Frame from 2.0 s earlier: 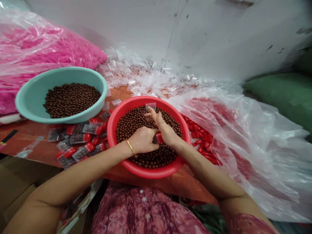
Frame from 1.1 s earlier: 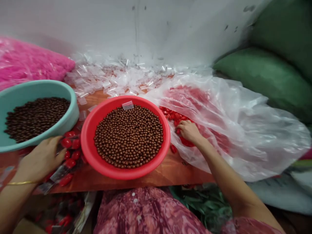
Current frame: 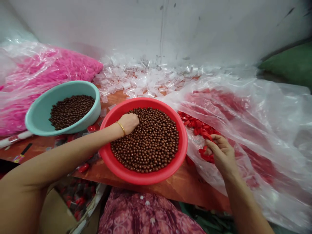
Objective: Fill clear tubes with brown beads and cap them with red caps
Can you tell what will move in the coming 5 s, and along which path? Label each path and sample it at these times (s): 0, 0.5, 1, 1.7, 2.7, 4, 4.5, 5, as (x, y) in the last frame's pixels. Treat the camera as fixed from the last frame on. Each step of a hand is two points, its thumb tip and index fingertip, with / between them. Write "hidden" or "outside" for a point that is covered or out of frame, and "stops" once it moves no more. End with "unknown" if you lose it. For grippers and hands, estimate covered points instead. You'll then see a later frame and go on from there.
clear plastic tube: (147, 115) (149, 122) (141, 130) (144, 131) (148, 145) hidden hidden hidden
red cap: (207, 136) (198, 134) (157, 121) (146, 125) (152, 145) hidden hidden hidden
bunch of clear plastic tubes: hidden hidden hidden hidden hidden (150, 84) (148, 88) (146, 92)
left hand: (134, 121)/(134, 124) (152, 130)/(153, 124) (148, 133)/(146, 131) (147, 137)/(147, 132) (149, 149)/(147, 145) (135, 80)/(131, 87) unknown
right hand: (204, 139)/(208, 137) (201, 135)/(196, 132) (158, 125)/(154, 118) (150, 132)/(142, 121) (150, 113)/(137, 114) (173, 70)/(176, 73) unknown

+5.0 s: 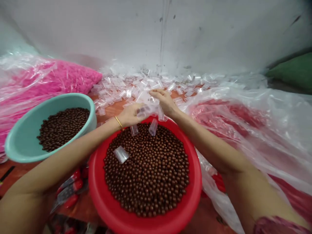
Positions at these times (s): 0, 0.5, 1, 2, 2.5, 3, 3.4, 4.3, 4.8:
bunch of clear plastic tubes: (148, 106) (137, 143) (140, 136) stops
clear plastic tube: hidden hidden (139, 166) (154, 161) (149, 168) (151, 176) (150, 175) (144, 172) (142, 169)
red cap: hidden hidden hidden hidden (212, 160) (211, 167) (159, 169) (155, 162) (146, 170)
left hand: (148, 116)/(149, 112) (132, 144)/(135, 139) (144, 173)/(145, 157) (153, 168)/(156, 166) (158, 184)/(153, 161) (160, 187)/(156, 171) (158, 196)/(157, 172) (158, 188)/(152, 167) (148, 186)/(151, 169)
right hand: (149, 91)/(148, 95) (130, 149)/(125, 138) (139, 176)/(130, 164) (210, 161)/(212, 158) (213, 167)/(214, 166) (219, 160)/(206, 156) (163, 169)/(157, 161) (160, 173)/(151, 157) (151, 178)/(138, 163)

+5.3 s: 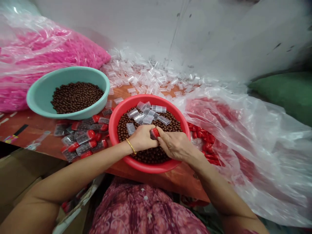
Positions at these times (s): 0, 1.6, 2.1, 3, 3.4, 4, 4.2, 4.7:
clear plastic tube: (153, 135) (88, 127) hidden hidden hidden hidden hidden hidden
red cap: (156, 133) (92, 124) hidden hidden hidden hidden hidden hidden
clear plastic tube: (131, 129) (131, 129) (131, 129) (145, 135) (158, 134) (162, 130) (160, 131) (160, 128)
red cap: hidden hidden (210, 134) (188, 137) (184, 134) (171, 128) (166, 125) (165, 123)
left hand: (158, 142)/(154, 139) (90, 126)/(85, 130) (120, 124)/(124, 119) (142, 133)/(140, 136) (155, 138)/(157, 138) (167, 139)/(165, 133) (167, 138)/(163, 133) (166, 135)/(161, 132)
right hand: (159, 139)/(154, 129) (195, 134)/(195, 135) (205, 137)/(206, 136) (182, 139)/(181, 137) (180, 137)/(178, 132) unknown

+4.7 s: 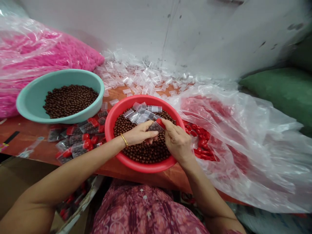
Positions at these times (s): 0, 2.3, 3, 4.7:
clear plastic tube: (156, 128) (85, 133) hidden hidden
red cap: (160, 123) (92, 132) hidden hidden
clear plastic tube: hidden hidden (143, 122) (159, 132)
red cap: hidden hidden (204, 127) (174, 123)
left hand: (162, 134)/(157, 132) (92, 131)/(90, 132) (140, 117)/(149, 119) (163, 140)/(161, 134)
right hand: (168, 129)/(161, 119) (193, 131)/(194, 128) (202, 133)/(202, 127) (175, 127)/(168, 124)

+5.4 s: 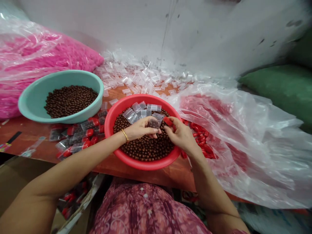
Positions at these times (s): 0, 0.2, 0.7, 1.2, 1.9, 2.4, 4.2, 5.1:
clear plastic tube: (155, 122) (151, 119) (149, 118) (153, 123) (154, 127) (153, 128) (78, 128) hidden
red cap: (168, 122) (161, 129) (159, 129) (163, 112) (160, 120) (158, 122) (85, 128) hidden
clear plastic tube: hidden hidden hidden hidden hidden hidden (142, 121) (147, 126)
left hand: (161, 133)/(158, 126) (158, 127)/(156, 120) (157, 126)/(155, 120) (159, 134)/(159, 124) (160, 134)/(161, 129) (155, 135)/(155, 133) (83, 128)/(85, 126) (139, 132)/(138, 135)
right hand: (164, 126)/(163, 119) (164, 132)/(165, 132) (156, 129)/(157, 131) (154, 115)/(157, 121) (162, 123)/(154, 116) (159, 126)/(153, 117) (182, 126)/(181, 127) (178, 123)/(175, 123)

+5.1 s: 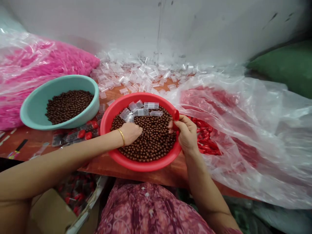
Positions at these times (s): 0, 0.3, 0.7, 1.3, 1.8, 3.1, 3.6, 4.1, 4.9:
clear plastic tube: (146, 125) (147, 126) (150, 121) (150, 123) (151, 127) (76, 133) hidden hidden hidden
red cap: (176, 116) (176, 116) (175, 119) (155, 117) (153, 125) (82, 131) hidden hidden hidden
clear plastic tube: hidden hidden hidden hidden hidden (125, 114) (129, 117) (135, 119) (149, 124)
left hand: (136, 132)/(136, 135) (149, 131)/(150, 129) (154, 127)/(153, 120) (157, 131)/(153, 128) (157, 133)/(155, 129) (84, 132)/(79, 136) (128, 120)/(133, 122) (137, 132)/(135, 133) (150, 126)/(150, 121)
right hand: (174, 121)/(171, 121) (174, 122)/(172, 122) (172, 122)/(173, 123) (163, 124)/(153, 113) (159, 128)/(150, 121) (197, 123)/(206, 131) (199, 123)/(204, 128) (197, 122)/(200, 124) (170, 124)/(165, 114)

